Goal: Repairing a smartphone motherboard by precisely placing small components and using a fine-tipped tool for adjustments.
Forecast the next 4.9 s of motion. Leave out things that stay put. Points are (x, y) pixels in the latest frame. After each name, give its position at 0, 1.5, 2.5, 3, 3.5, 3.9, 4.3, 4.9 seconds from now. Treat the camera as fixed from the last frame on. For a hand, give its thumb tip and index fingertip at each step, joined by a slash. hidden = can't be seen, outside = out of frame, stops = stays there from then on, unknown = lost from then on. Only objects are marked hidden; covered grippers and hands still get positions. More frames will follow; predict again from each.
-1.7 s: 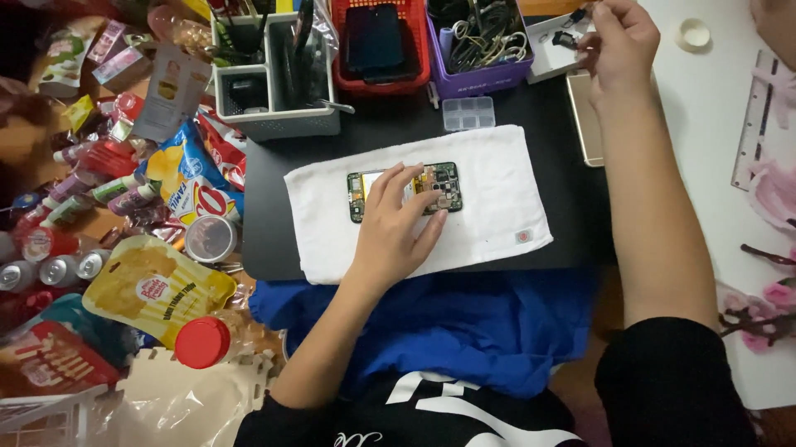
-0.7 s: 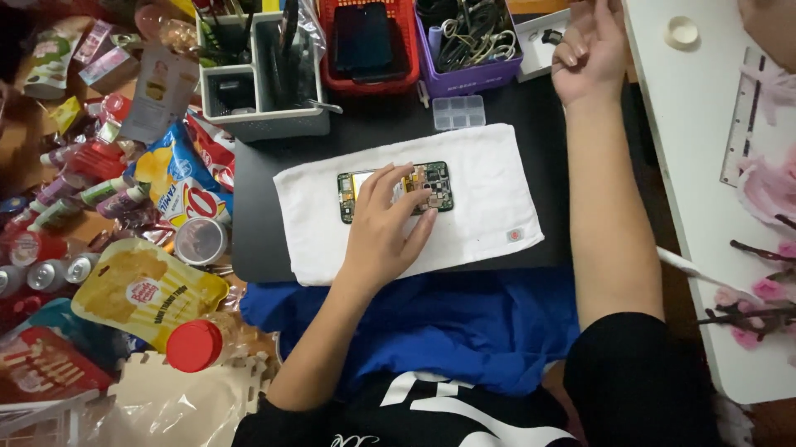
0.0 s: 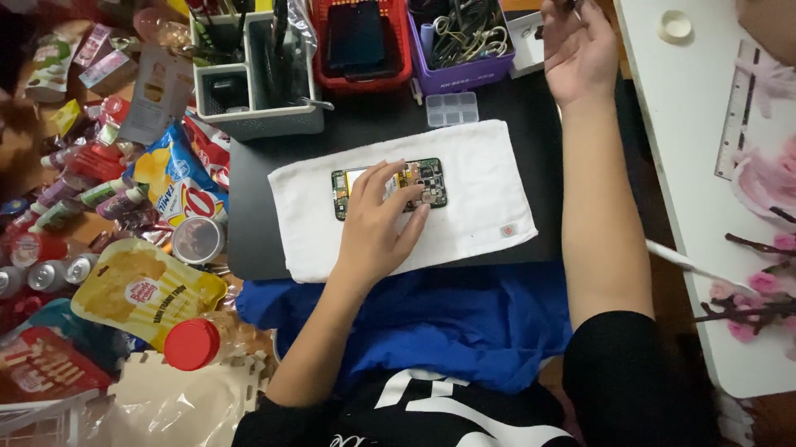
small phone module with flex connector: hidden (563, 21) (421, 91) (418, 91) (419, 92) (417, 91) (408, 89) (408, 86)
left hand: (426, 205)/(420, 190) (432, 203)/(430, 190) (417, 97)/(416, 104) (411, 91)/(414, 105) (411, 94)/(412, 104) (407, 95)/(410, 102) (398, 92)/(403, 100) (397, 92)/(405, 101)
right hand: (584, 2)/outside (573, 10)/outside (431, 97)/(426, 86) (424, 101)/(427, 106) (425, 103)/(427, 107) (423, 101)/(418, 104) stops

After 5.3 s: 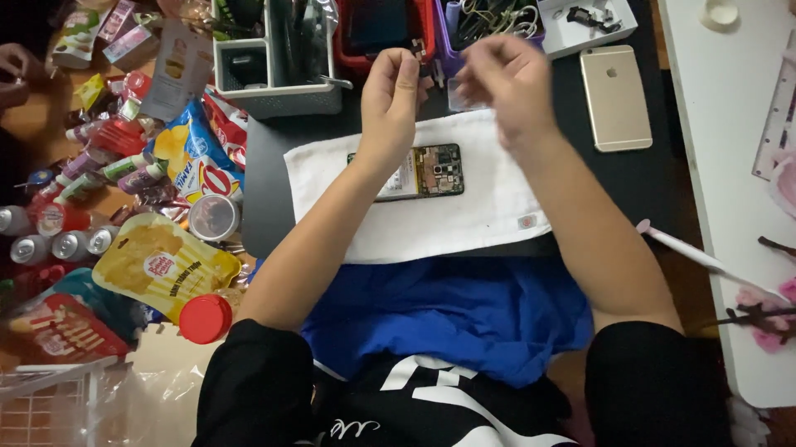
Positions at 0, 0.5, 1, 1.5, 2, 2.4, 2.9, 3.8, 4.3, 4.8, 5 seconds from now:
small phone module with flex connector: (420, 57) (433, 58) (446, 80) (431, 151) (430, 155) (431, 130) (428, 153) stops
tiny square black bracket: (467, 65) (508, 55) (547, 45) stops
left hand: (410, 62)/(417, 73) (423, 65)/(426, 74) (442, 80)/(439, 87) (419, 67)/(417, 78) (429, 108)/(422, 113) (421, 122)/(419, 123) (413, 121)/(413, 124) (416, 129)/(414, 125) (416, 123)/(414, 125) (418, 124)/(413, 126) (418, 130)/(414, 127)
right hand: (471, 50)/(468, 58) outside/(569, 11) (451, 70)/(455, 84) (435, 153)/(429, 159) (432, 157)/(452, 163) (437, 132)/(464, 142) (434, 149)/(461, 154) stops

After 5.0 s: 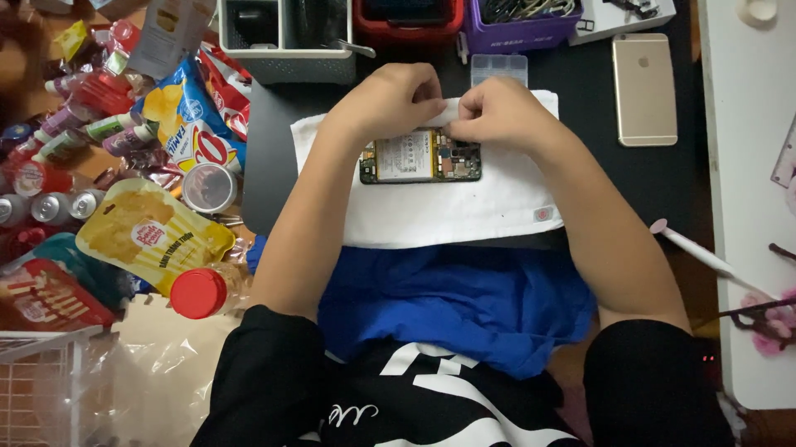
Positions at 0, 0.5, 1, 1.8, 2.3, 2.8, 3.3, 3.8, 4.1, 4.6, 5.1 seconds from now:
left hand: (439, 108)/(434, 103) (432, 130)/(433, 121) (432, 128)/(425, 125) (435, 126)/(419, 121) (435, 127)/(430, 124) stops

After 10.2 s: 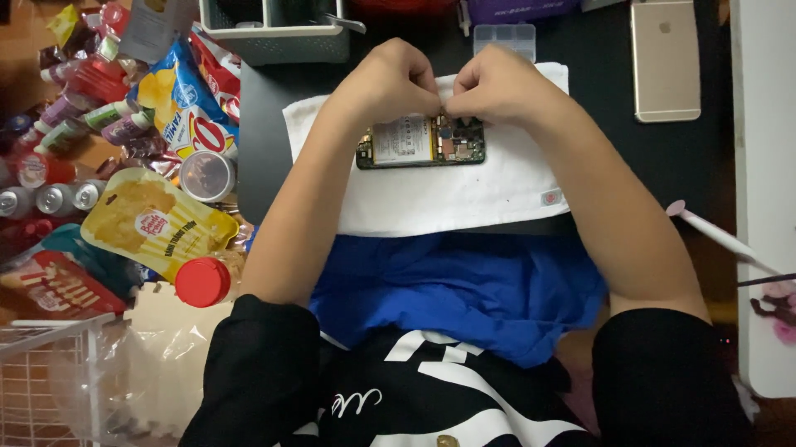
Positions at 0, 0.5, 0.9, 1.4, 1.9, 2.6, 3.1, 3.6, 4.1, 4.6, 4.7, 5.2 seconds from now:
opened smartphone: (420, 139) (420, 139) (420, 139) (420, 139) (420, 139) (420, 139) (420, 139) (420, 139) (423, 136) (463, 138) stops
white towel: (430, 151) (430, 151) (430, 151) (430, 151) (430, 151) (430, 151) (430, 151) (430, 151) (441, 151) (483, 153) (486, 154) (478, 157)
white and pink toothbrush: (750, 253) (750, 253) (750, 253) (750, 253) (750, 253) (750, 253) (750, 253) (750, 253) (730, 226) (757, 144) (766, 141) (769, 147)
left hand: (428, 108)/(427, 108) (427, 109)/(429, 110) (427, 106)/(428, 109) (422, 106)/(426, 110) (428, 107)/(427, 109) (445, 109)/(424, 103) (439, 106)/(433, 95) (430, 120)/(424, 96) (397, 178)/(375, 110) (441, 177)/(414, 113) stops
right hand: (454, 112)/(468, 124) (455, 115)/(471, 126) (456, 116)/(471, 126) (456, 115)/(470, 126) (444, 101)/(461, 111) (454, 110)/(457, 109) (460, 76)/(464, 87) (653, 140)/(651, 125) (702, 222)/(680, 190) (677, 164)/(668, 179) (668, 177)/(665, 183) (654, 170)/(648, 171)

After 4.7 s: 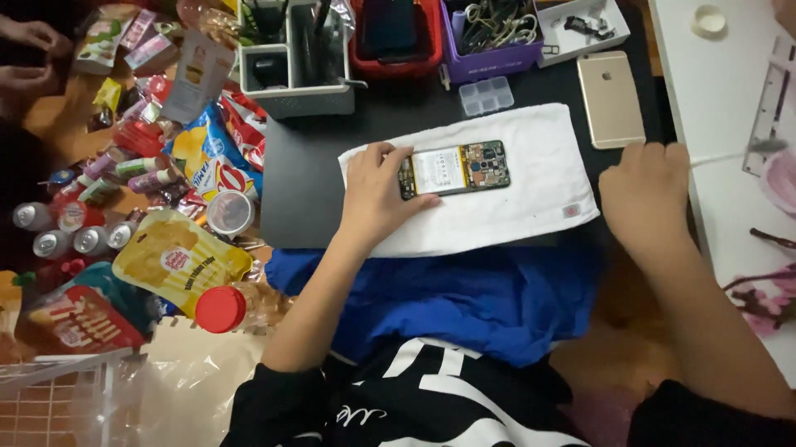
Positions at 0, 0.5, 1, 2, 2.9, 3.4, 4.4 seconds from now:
white and pink toothbrush: (699, 163) (697, 165) (671, 154) stops
black phone speaker cover strip: (588, 27) (588, 27) (580, 25) (474, 107) (403, 173) stops
left hand: (436, 202)/(410, 153) (435, 201)/(410, 152) (434, 201)/(410, 153) (420, 182)/(405, 150) (412, 200)/(405, 198) (416, 201)/(396, 188) (413, 192)/(406, 157)
right hand: (625, 195)/(625, 201) (611, 190)/(609, 192) (575, 35)/(586, 14) (498, 80)/(495, 82) (400, 158)/(399, 156) (404, 151)/(402, 149) (423, 106)/(421, 111)

